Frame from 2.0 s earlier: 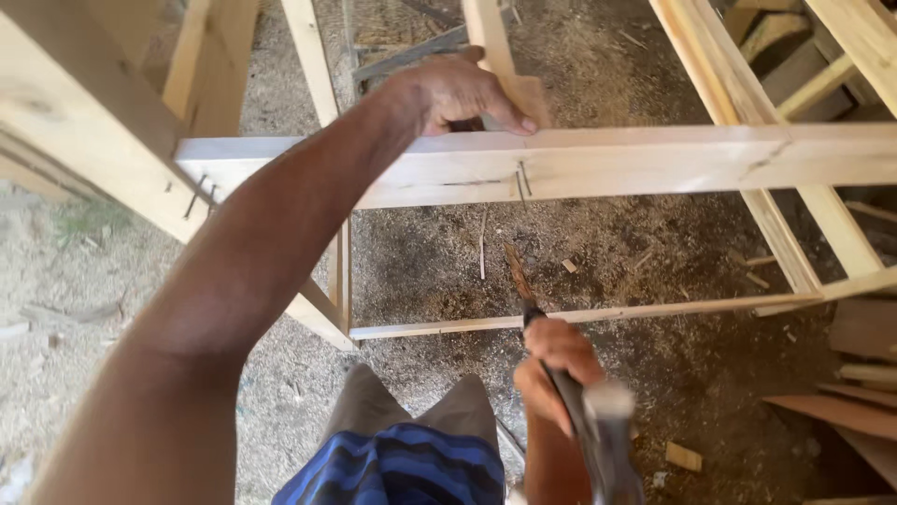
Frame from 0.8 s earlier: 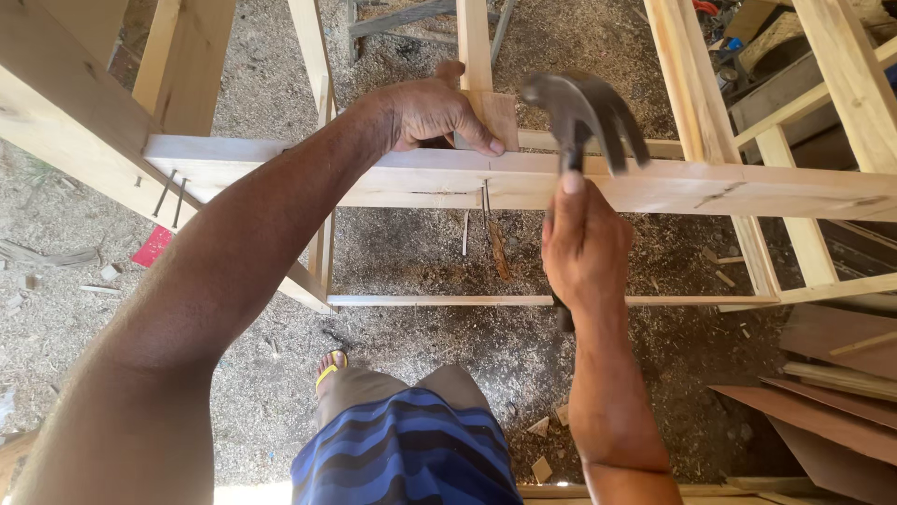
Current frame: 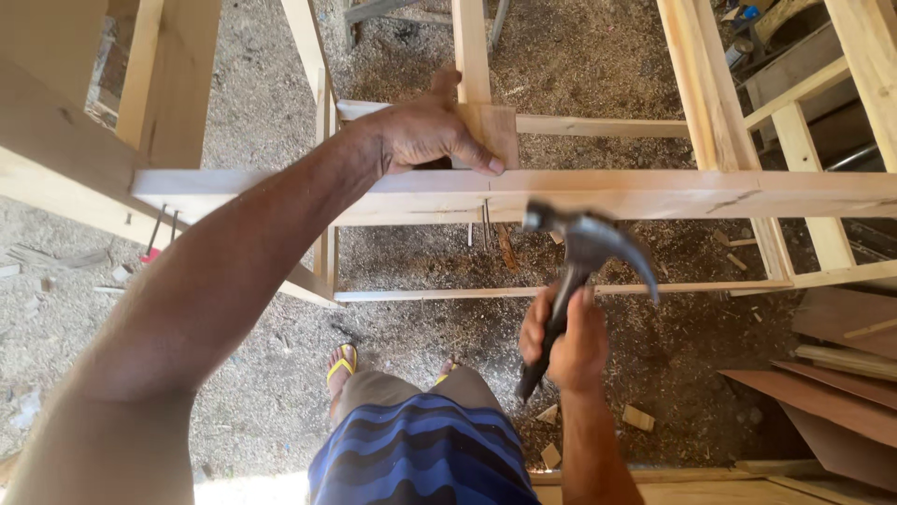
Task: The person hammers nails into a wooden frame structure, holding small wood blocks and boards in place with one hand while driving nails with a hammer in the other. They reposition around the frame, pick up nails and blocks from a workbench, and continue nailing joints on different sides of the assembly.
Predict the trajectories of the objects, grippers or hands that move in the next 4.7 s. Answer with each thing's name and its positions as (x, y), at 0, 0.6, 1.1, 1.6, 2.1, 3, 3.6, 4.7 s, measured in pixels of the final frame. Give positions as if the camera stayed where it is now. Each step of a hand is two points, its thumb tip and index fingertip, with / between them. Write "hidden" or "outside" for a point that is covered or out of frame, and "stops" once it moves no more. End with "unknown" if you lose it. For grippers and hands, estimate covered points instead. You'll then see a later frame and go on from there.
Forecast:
black claw hammer: (572, 278) (505, 315) (514, 285) (521, 322) (551, 271) (581, 380) (569, 247) (577, 232)
small square wood block: (491, 136) (494, 130) (499, 126) (507, 127) (520, 120) (527, 112) (520, 106) (528, 105)
left hand: (497, 174)/(457, 77) (497, 170)/(467, 86) (501, 166)/(469, 83) (500, 166)/(494, 69) (507, 144)/(525, 94) (516, 135)/(526, 85) (505, 133)/(517, 94) (524, 120)/(532, 94)
right hand: (587, 289)/(544, 312) (504, 330)/(506, 305) (502, 300)/(512, 289) (527, 343)/(526, 314) (577, 305)/(600, 268) (617, 365)/(628, 295) (575, 295)/(621, 261) (592, 274)/(638, 230)

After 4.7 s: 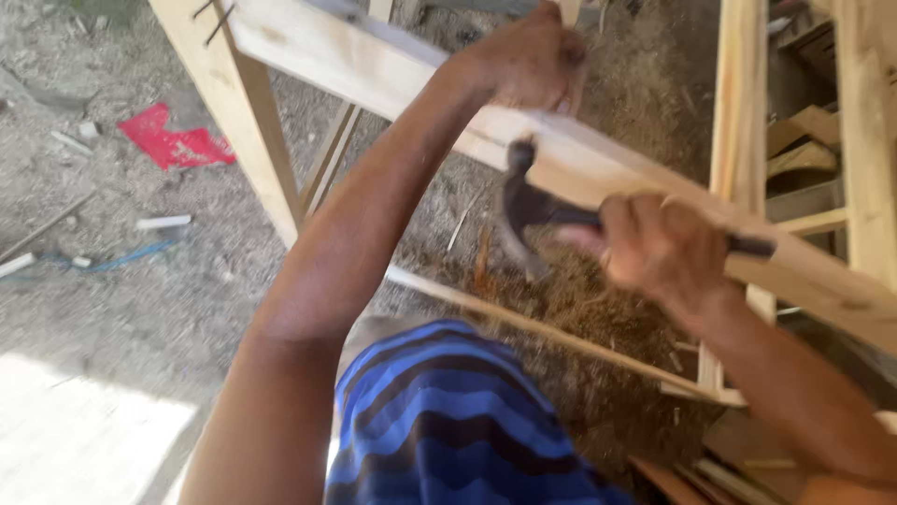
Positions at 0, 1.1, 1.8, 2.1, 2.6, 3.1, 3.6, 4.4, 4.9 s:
black claw hammer: (575, 215) (557, 223) (571, 214) (554, 368) (567, 237) (548, 323) (569, 300) (559, 224) (558, 366)
left hand: (567, 102)/(581, 85) (554, 105)/(574, 88) (552, 104)/(581, 70) (562, 108)/(586, 69) (566, 105)/(582, 82) (568, 106)/(590, 68) (560, 107)/(582, 82) stops
right hand: (574, 254)/(626, 234) (553, 252)/(609, 229) (571, 243)/(622, 234) (552, 361)/(595, 310) (551, 302)/(609, 278) (547, 327)/(594, 283) (567, 295)/(610, 266) (546, 261)/(598, 237) (550, 328)/(576, 286)

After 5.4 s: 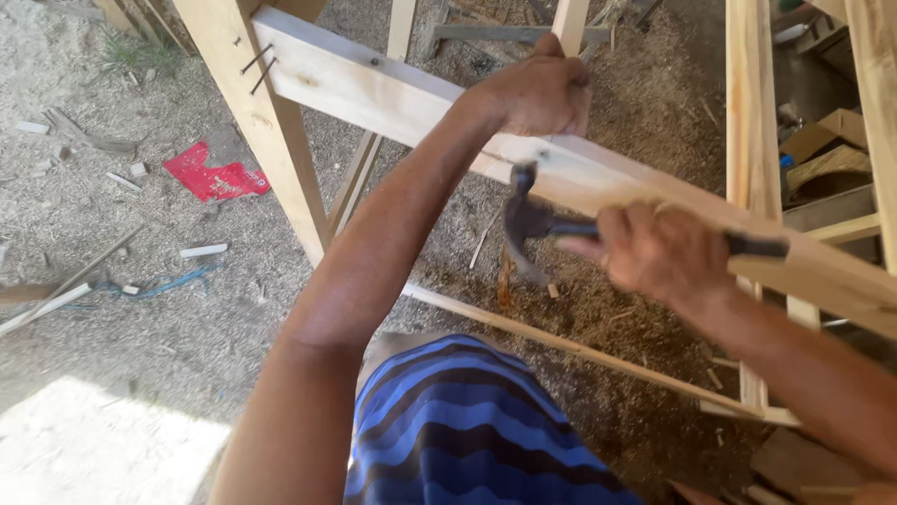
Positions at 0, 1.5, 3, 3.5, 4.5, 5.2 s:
black claw hammer: (582, 229) (105, 136) outside outside outside outside
small square wood block: (580, 109) outside outside outside outside outside
left hand: (576, 118)/(588, 86) outside outside outside outside outside
right hand: (561, 266)/(623, 249) (98, 157)/(122, 170) outside outside outside outside

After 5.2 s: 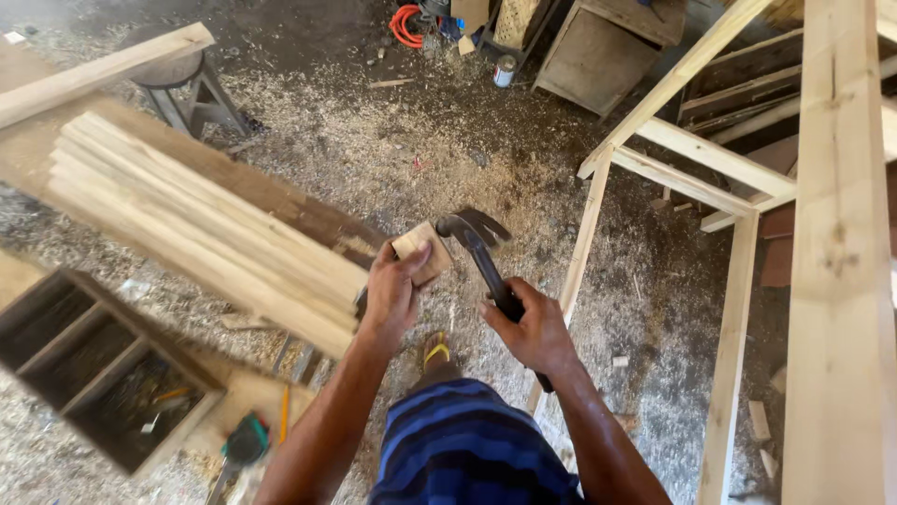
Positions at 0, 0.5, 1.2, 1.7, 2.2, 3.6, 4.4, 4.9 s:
black claw hammer: (493, 278) (466, 119) (305, 6) outside (168, 30) outside outside outside
small square wood block: (422, 252) (383, 139) (263, 85) (206, 110) (197, 73) outside outside outside
long pale wooden slat: (98, 73) (98, 73) (98, 73) (98, 73) (33, 75) outside outside outside
left hand: (422, 250)/(415, 241) (378, 126)/(373, 127) (254, 80)/(250, 82) (184, 98)/(189, 102) (178, 71)/(189, 90) outside outside outside
right hand: (484, 306)/(498, 304) (464, 141)/(471, 144) (319, 15)/(323, 18) outside (204, 33)/(182, 28) outside outside outside

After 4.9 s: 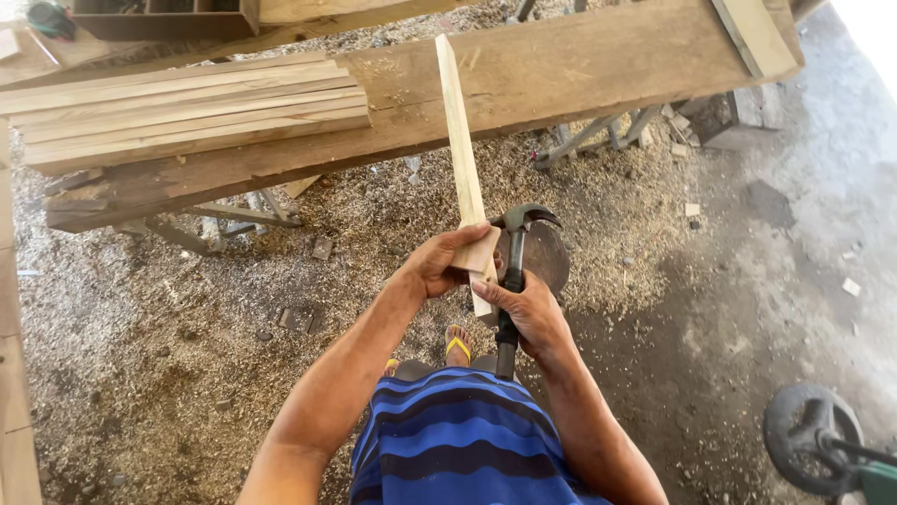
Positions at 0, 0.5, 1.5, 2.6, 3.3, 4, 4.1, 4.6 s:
black claw hammer: (514, 267) (543, 192) (550, 188) (524, 208) (85, 316) outside outside outside
small square wood block: (475, 248) (466, 164) (469, 163) (439, 215) (10, 376) outside outside outside
long pale wooden slat: (464, 166) (463, 126) (468, 114) (413, 145) outside outside outside outside
left hand: (482, 226)/(495, 234) (438, 150)/(484, 147) (457, 141)/(506, 156) (430, 200)/(462, 197) outside/(16, 325) outside outside outside
right hand: (481, 282)/(487, 281) (517, 199)/(507, 198) (538, 183)/(519, 189) (519, 243)/(501, 230) (134, 348)/(111, 331) outside outside outside

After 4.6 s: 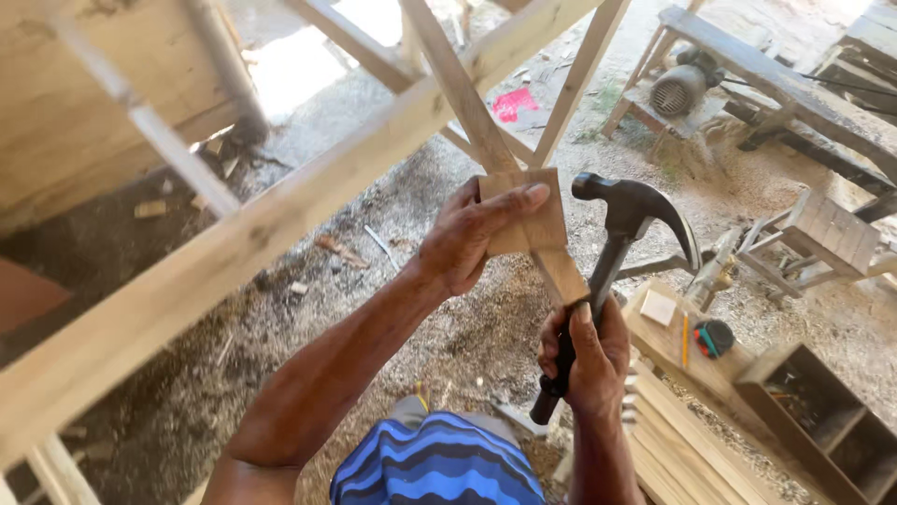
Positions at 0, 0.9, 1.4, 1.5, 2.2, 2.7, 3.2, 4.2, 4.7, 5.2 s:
black claw hammer: (605, 269) (674, 56) (689, 19) (685, 6) outside outside outside outside outside outside
small square wood block: (523, 210) outside outside outside outside outside outside outside outside outside
long pale wooden slat: (469, 112) outside outside outside outside outside outside outside outside outside
left hand: (532, 195)/(531, 183) outside outside outside outside outside outside outside outside outside
right hand: (581, 309)/(571, 304) (644, 84)/(649, 86) (665, 39)/(667, 43) (660, 28)/(663, 32) (681, 19)/(686, 14) (677, 14)/(682, 10) (673, 19)/(679, 14) outside outside outside

